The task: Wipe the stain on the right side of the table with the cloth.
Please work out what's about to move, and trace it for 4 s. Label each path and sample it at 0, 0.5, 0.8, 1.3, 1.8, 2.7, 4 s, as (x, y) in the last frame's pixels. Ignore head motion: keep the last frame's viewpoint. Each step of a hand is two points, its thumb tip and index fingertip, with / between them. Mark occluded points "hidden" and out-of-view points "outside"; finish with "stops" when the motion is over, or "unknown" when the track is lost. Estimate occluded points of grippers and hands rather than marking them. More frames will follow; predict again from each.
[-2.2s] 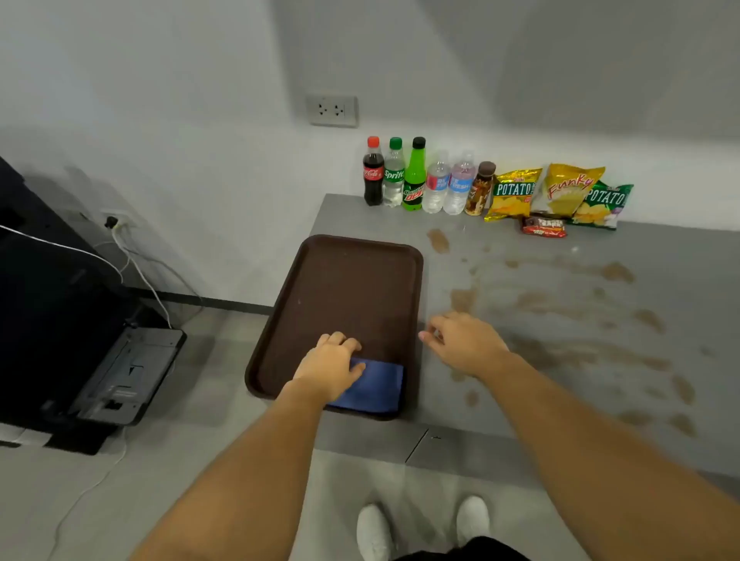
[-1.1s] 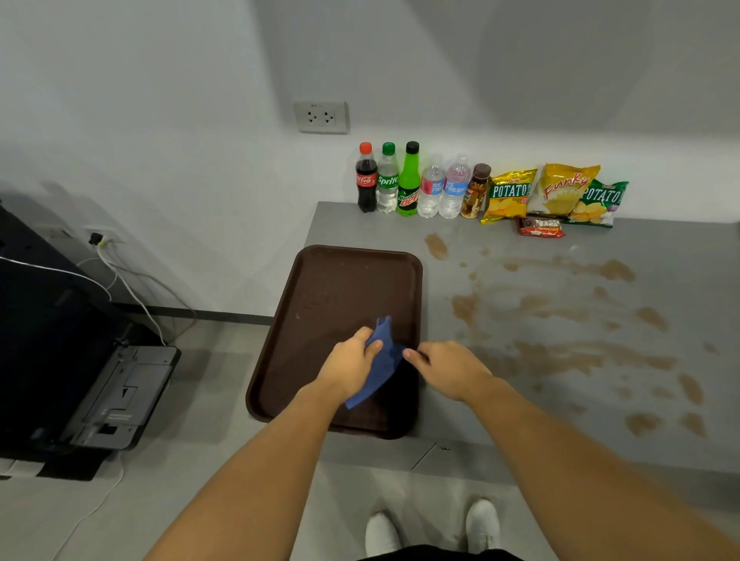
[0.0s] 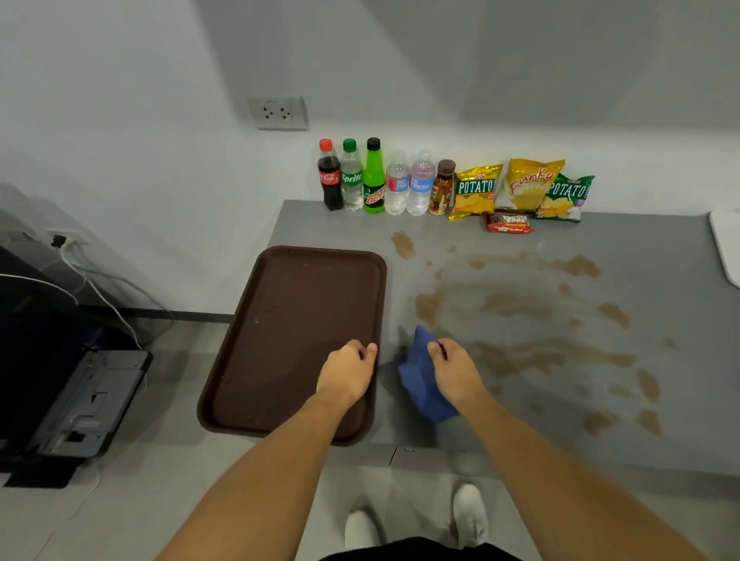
blue cloth: (424, 377) (433, 387) (425, 383) (417, 351) (481, 362) (520, 364) (513, 353)
left hand: (371, 341)/(365, 361) (397, 338)/(389, 354) (391, 333)/(381, 349) (397, 337)/(386, 351) (409, 342)/(397, 356) (437, 354)/(424, 354) (454, 365)/(440, 335)
right hand: (432, 343)/(430, 357) (441, 374)/(451, 355) (421, 392)/(416, 360) (408, 358)/(405, 329) (466, 364)/(472, 335) (502, 365)/(509, 336) (498, 353)/(502, 323)

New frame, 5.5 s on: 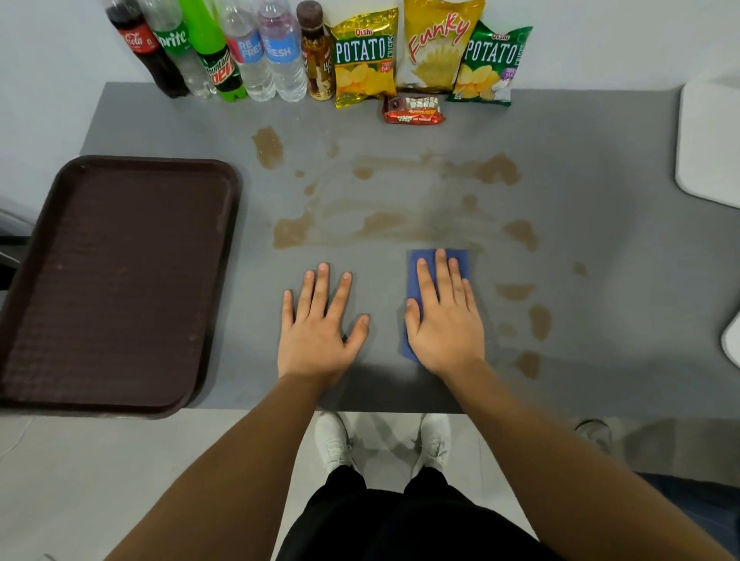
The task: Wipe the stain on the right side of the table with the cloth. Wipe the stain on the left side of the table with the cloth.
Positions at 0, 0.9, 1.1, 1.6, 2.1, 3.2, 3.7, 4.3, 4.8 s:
blue cloth: (437, 301) (464, 320) (490, 305) (486, 316) (532, 331) (434, 331) (414, 305) (405, 300) (280, 320)
left hand: (361, 317)/(341, 274) (360, 316)/(341, 273) (361, 316)/(342, 274) (360, 316)/(342, 274) (360, 317)/(342, 274) (361, 316)/(341, 273) (365, 315)/(343, 274) (437, 299)/(419, 263) (309, 321)/(293, 284)
right hand: (415, 300)/(430, 262) (441, 321)/(459, 282) (470, 307)/(485, 269) (464, 316)/(480, 277) (511, 332)/(528, 292) (412, 338)/(424, 295) (413, 293)/(417, 263) (449, 278)/(452, 247) (424, 294)/(439, 258)

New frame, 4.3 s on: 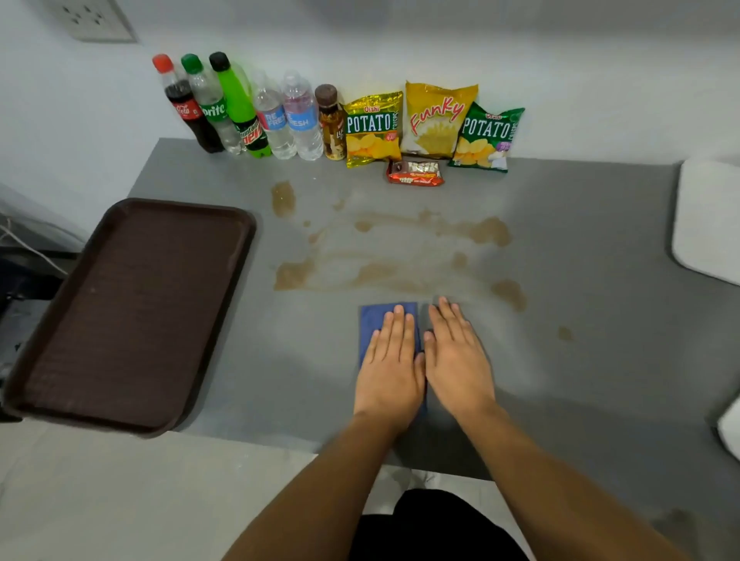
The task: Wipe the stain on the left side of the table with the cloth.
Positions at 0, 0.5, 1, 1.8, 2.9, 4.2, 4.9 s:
blue cloth: (387, 349) (268, 357) (297, 284) (289, 287) (317, 274) (285, 284) (299, 249)
left hand: (417, 352)/(404, 315) (295, 361)/(286, 325) (317, 286)/(316, 256) (308, 292)/(309, 260) (337, 276)/(339, 246) (303, 287)/(299, 256) (319, 253)/(319, 222)
right hand: (431, 332)/(438, 302) (406, 345)/(424, 312) (405, 343)/(424, 309) (406, 343)/(425, 306) (359, 335)/(377, 298) stops

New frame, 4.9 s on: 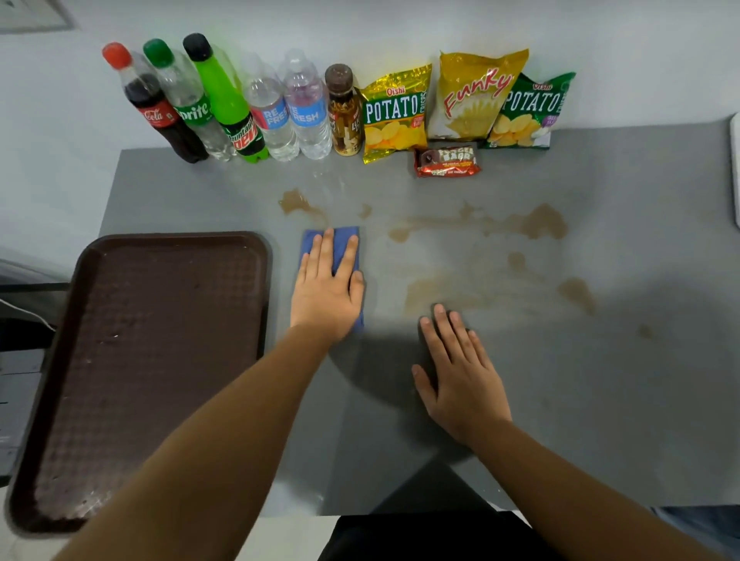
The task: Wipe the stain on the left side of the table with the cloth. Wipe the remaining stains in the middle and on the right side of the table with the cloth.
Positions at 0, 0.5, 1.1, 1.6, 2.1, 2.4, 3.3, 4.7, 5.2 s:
blue cloth: (331, 273) (304, 291) (328, 242) (303, 210) (356, 259) (316, 262) (377, 280) (401, 294) (469, 261)
left hand: (355, 275)/(349, 238) (328, 290)/(313, 255) (350, 239)/(344, 204) (321, 200)/(307, 170) (377, 258)/(370, 225) (339, 263)/(331, 229) (391, 273)/(378, 235) (328, 290)/(307, 259) (328, 292)/(308, 260)
right hand: (419, 366)/(432, 318) (402, 347)/(419, 302) (402, 345)/(419, 301) (403, 345)/(421, 300) (402, 345)/(419, 299) (401, 345)/(418, 299) (413, 332)/(418, 301) (376, 295)/(393, 258) (444, 258)/(464, 223)

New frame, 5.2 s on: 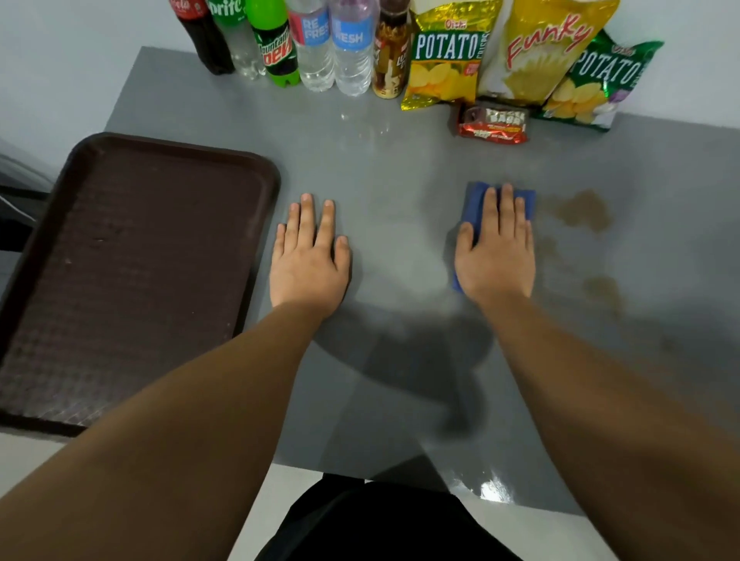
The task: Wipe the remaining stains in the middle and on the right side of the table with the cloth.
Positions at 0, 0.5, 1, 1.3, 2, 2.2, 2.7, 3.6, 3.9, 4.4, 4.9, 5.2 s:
blue cloth: (495, 235) (441, 273) (497, 316) (442, 318) (507, 386) (487, 337) (584, 298) (603, 314) (593, 301) (646, 355) (563, 250) (604, 272)
left hand: (337, 238)/(322, 200) (339, 238)/(324, 201) (339, 238)/(324, 200) (340, 237)/(324, 201) (341, 238)/(325, 203) (343, 237)/(326, 203) (448, 262)/(421, 222) stops
right hand: (469, 226)/(498, 193) (413, 268)/(440, 230) (472, 308)/(502, 271) (415, 316)/(440, 276) (479, 374)/(515, 337) (459, 332)/(488, 293) (560, 290)/(593, 256) (575, 300)/(619, 276) (568, 288)/(602, 255) (620, 340)/(670, 322) (541, 241)/(568, 207) (578, 260)/(615, 237)

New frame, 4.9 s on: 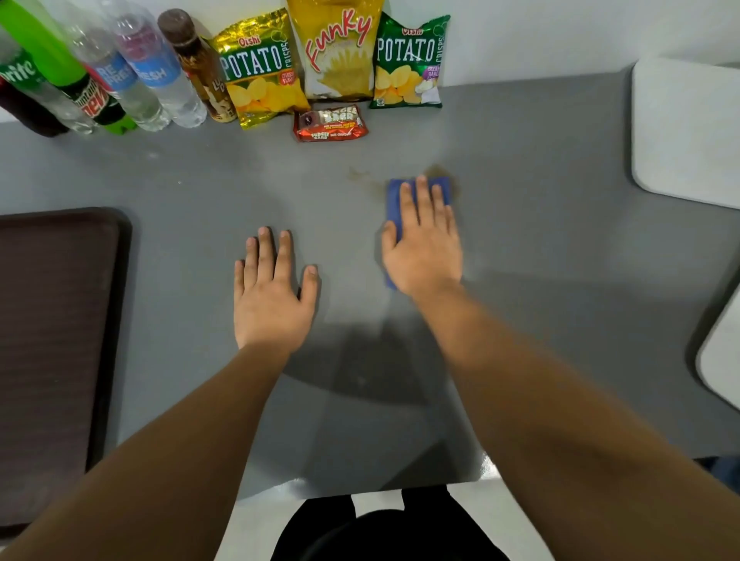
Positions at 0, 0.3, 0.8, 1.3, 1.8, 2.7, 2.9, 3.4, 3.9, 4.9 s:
blue cloth: (419, 228) (460, 240) (359, 205) (394, 252) (441, 190) (480, 220) (433, 255) (450, 176) (413, 258) (398, 287)
right hand: (394, 225)/(413, 186) (433, 235)/(462, 204) (333, 200)/(348, 165) (369, 249)/(391, 212) (415, 181)/(437, 149) (454, 212)/(483, 181) (407, 252)/(434, 219) (424, 167)/(446, 136) (386, 258)/(410, 222) (372, 286)/(388, 241)

